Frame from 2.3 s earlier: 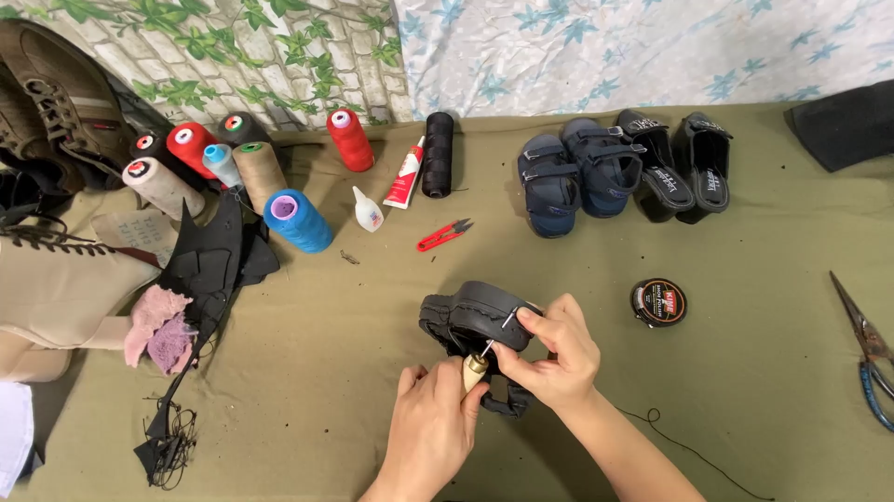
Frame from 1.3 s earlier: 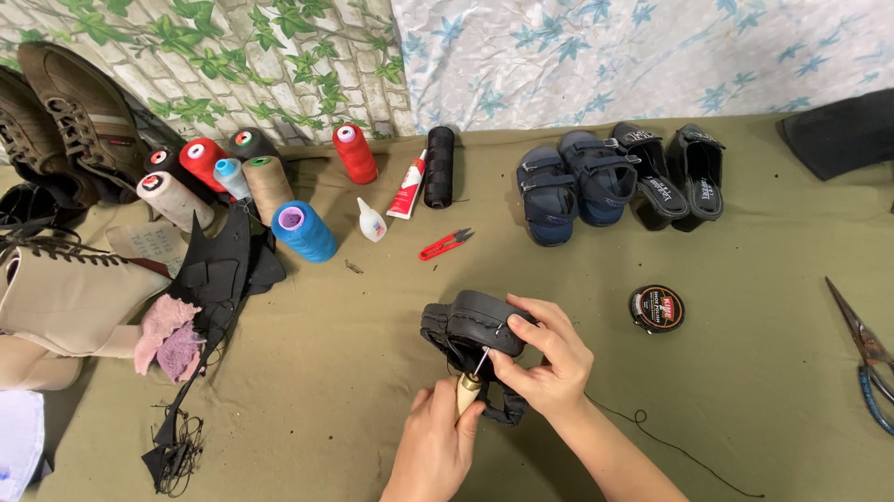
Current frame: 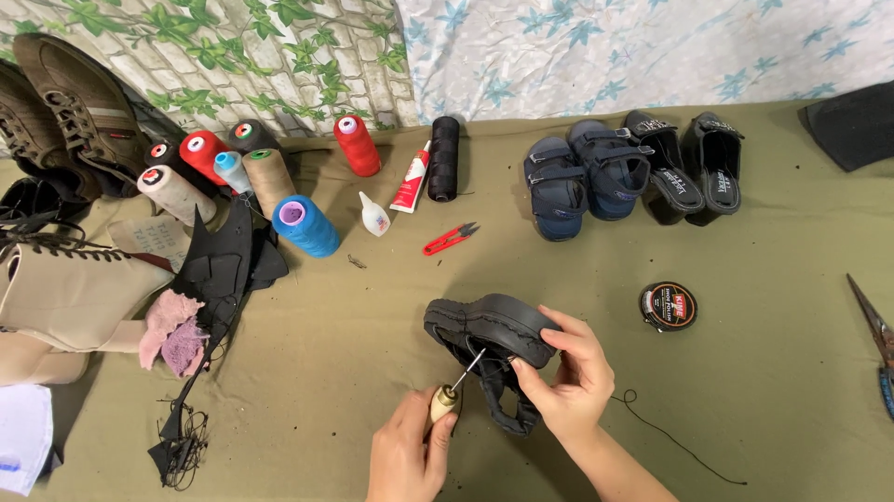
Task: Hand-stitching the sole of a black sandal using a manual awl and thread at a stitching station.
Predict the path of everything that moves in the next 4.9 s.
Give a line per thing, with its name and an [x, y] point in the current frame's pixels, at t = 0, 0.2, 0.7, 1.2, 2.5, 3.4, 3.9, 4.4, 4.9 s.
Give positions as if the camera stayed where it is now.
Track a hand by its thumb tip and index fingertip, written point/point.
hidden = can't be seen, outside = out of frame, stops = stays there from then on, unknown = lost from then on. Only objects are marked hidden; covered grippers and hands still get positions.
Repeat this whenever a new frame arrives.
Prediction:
black sandal: [492, 344] [492, 349] [494, 354] [493, 357] [493, 354] [477, 374] [473, 392] [496, 383] [525, 379]
wooden-handled awl: [447, 397] [444, 395] [444, 383] [447, 390] [447, 395] [429, 355] [417, 375] [469, 342] [495, 355]
length of black stitching thread: [645, 420] [645, 420] [645, 420] [645, 420] [645, 420] [645, 420] [644, 381] [622, 392] [651, 404]
left hand: [446, 417]/[445, 394] [441, 412]/[439, 391] [441, 393]/[444, 375] [445, 399]/[450, 382] [444, 403]/[449, 384] [450, 347]/[448, 317] [443, 379]/[451, 348] [489, 353]/[483, 348] [513, 352]/[500, 326]
right hand: [516, 359]/[544, 336] [518, 365]/[543, 341] [524, 371]/[543, 341] [525, 375]/[543, 344] [523, 371]/[542, 341] [528, 370]/[556, 336] [519, 414]/[556, 429] [664, 378]/[668, 410] [706, 410]/[715, 441]

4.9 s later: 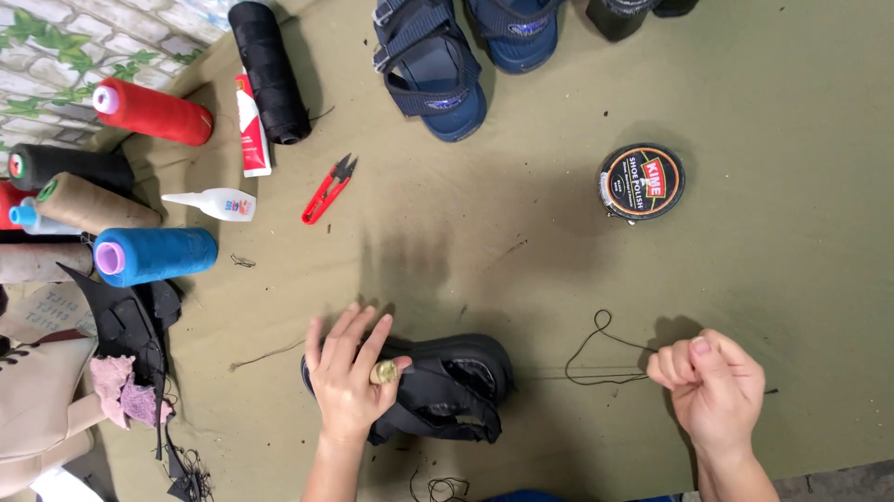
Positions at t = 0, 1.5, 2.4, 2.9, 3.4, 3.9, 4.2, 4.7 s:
black sandal: [433, 386] [390, 386] outside [275, 496] outside outside outside outside
wooden-handled awl: [384, 372] [307, 368] outside [237, 468] [226, 499] [241, 352] [258, 359] [258, 359]
length of black stitching thread: [615, 356] [680, 387] outside outside outside outside outside outside
left hand: [406, 361]/[390, 322] [326, 361]/[320, 347] [217, 486]/[222, 478] [251, 464]/[267, 416] [235, 495]/[260, 447] [250, 366]/[255, 353] outside outside
right hand: [697, 341]/[713, 380] [454, 338]/[456, 340] outside [243, 475]/[291, 482] outside/[245, 468] outside/[360, 477] outside/[320, 458] outside

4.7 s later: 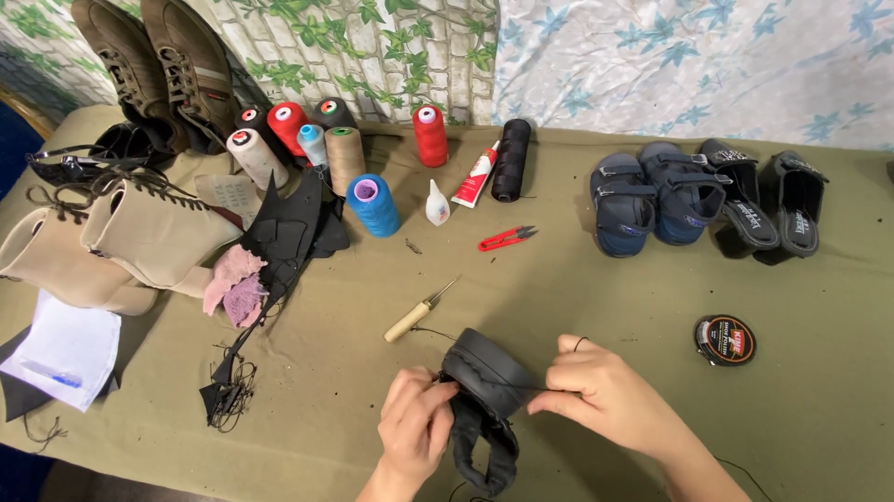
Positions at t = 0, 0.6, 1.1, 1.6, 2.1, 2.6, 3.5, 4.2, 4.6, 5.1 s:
black sandal: [482, 402] [474, 411] [481, 400] [475, 406] [485, 404] [493, 374] [480, 365] [471, 358] stops
length of black stitching thread: [573, 370] [633, 429] [644, 430] [638, 431] [660, 458] [665, 454] [662, 445] [643, 423] [639, 422] [634, 415]
left hand: [442, 394]/[451, 388] [432, 417]/[437, 440] [499, 446]/[472, 424] [507, 445]/[472, 437] [514, 466]/[487, 439] [501, 404]/[481, 382] [473, 390]/[465, 393] [450, 361]/[447, 371] [439, 354]/[439, 365] [428, 359]/[429, 370]
right hand: [528, 405]/[589, 398] [582, 364]/[564, 411] [593, 359]/[567, 411] [559, 433]/[563, 447] [501, 463]/[495, 390] [514, 411]/[529, 368] [510, 404]/[528, 366] [490, 404]/[511, 360] [485, 411]/[519, 393] [486, 406]/[517, 369]

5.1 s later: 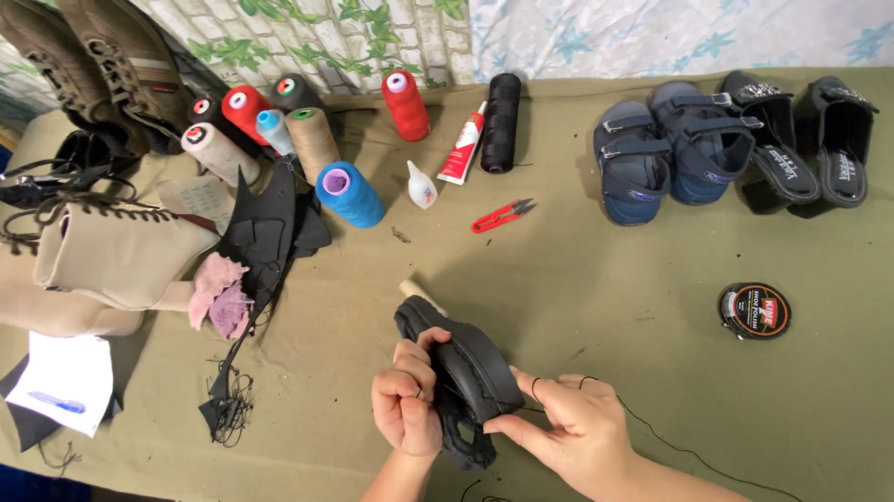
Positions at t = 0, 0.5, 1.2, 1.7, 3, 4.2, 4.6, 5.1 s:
black sandal: [458, 376] [444, 395] [447, 396] [442, 414] [585, 449] [593, 442] [546, 433] [527, 429]
red thread snips: [501, 216] [501, 216] [501, 216] [501, 216] [501, 216] [492, 212] [472, 465] [452, 490]
length of black stitching thread: [657, 436] [649, 422] [652, 420] [645, 419] [573, 332] stops
left hand: [411, 394]/[417, 401] [398, 415]/[406, 414] [388, 404]/[398, 408] [404, 463]/[387, 342] [531, 442]/[556, 388] [491, 224]/[486, 205] [484, 484]/[476, 422] [489, 479]/[493, 440]
right hand: [488, 426]/[519, 383] [475, 440]/[499, 396] [476, 448]/[493, 387] [477, 450]/[476, 386] [582, 486]/[598, 408] [604, 486]/[630, 417] [528, 458]/[572, 400] [508, 451]/[545, 406]

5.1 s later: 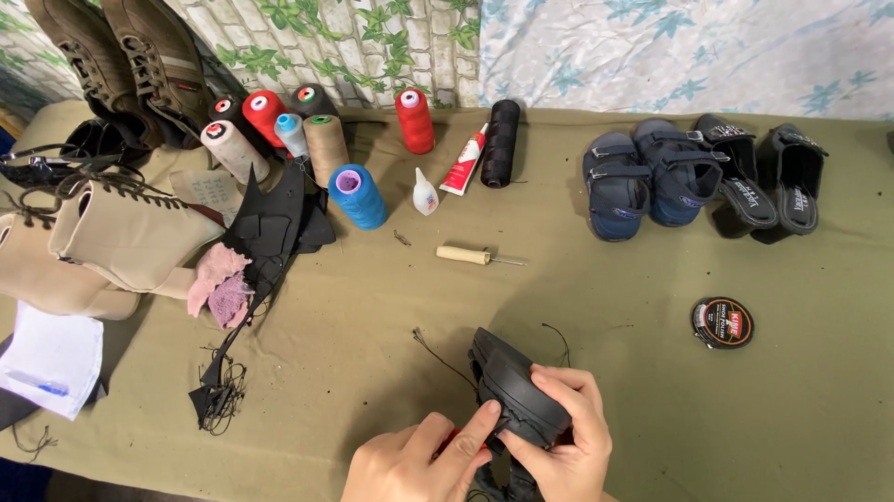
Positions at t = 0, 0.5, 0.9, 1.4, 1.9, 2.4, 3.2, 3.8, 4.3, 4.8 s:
black sandal: [517, 402] [513, 405] [514, 406] [511, 406] [517, 404] [515, 407] [515, 406] [514, 410] [514, 419] [500, 467]
red thread snips: [450, 442] [448, 445] [464, 443] [449, 448] [461, 439] [478, 442] [475, 440] [462, 436] hidden hidden
left hand: [481, 442]/[488, 403] [479, 440]/[487, 405] [476, 451]/[487, 407] [476, 453]/[483, 414] [489, 442]/[499, 407] [477, 453]/[486, 408] [481, 454]/[485, 412] [479, 464]/[499, 414] [439, 462]/[443, 476] [479, 430]/[470, 434]
right hand: [498, 423]/[535, 379] [494, 428]/[530, 384] [493, 429]/[529, 385] [492, 435]/[520, 389] [499, 425]/[534, 383] [497, 429]/[535, 387] [499, 431]/[532, 390] [491, 431]/[531, 392] [481, 422]/[493, 392] [504, 446]/[507, 430]

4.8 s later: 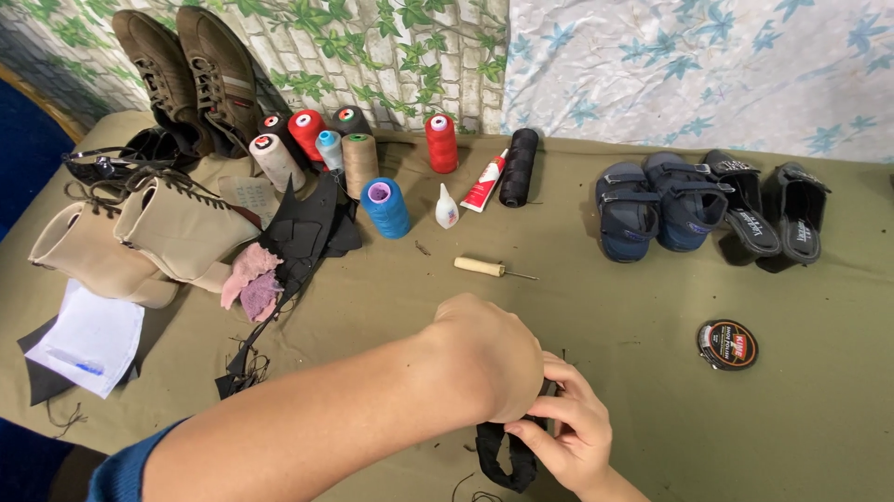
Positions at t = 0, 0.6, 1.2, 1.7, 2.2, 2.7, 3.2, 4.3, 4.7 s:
black sandal: [511, 439] [523, 452] [519, 442] [513, 425] [530, 379] [518, 374] [535, 374] [543, 378] [541, 380]
red thread snips: hidden hidden hidden hidden hidden [461, 397] [509, 420] [498, 407] [492, 407]
length of black stitching thread: hidden hidden [554, 412] [553, 392] [566, 392] [564, 395] [583, 396] [593, 408] [593, 404]
left hand: [495, 399]/[486, 406] [489, 409]/[493, 415] [478, 394]/[489, 402] [483, 377]/[498, 370] [510, 365]/[483, 359] [498, 397]/[478, 391] [516, 405]/[533, 390] [509, 383]/[524, 388] [503, 402]/[520, 385]
right hand: [516, 421]/[519, 406] [548, 395]/[539, 363] [560, 405]/[561, 419] [557, 360]/[550, 378] [577, 364]/[572, 377] [576, 365]/[570, 380] [607, 362]/[597, 378] [626, 357]/[618, 378] [626, 360]/[614, 378]

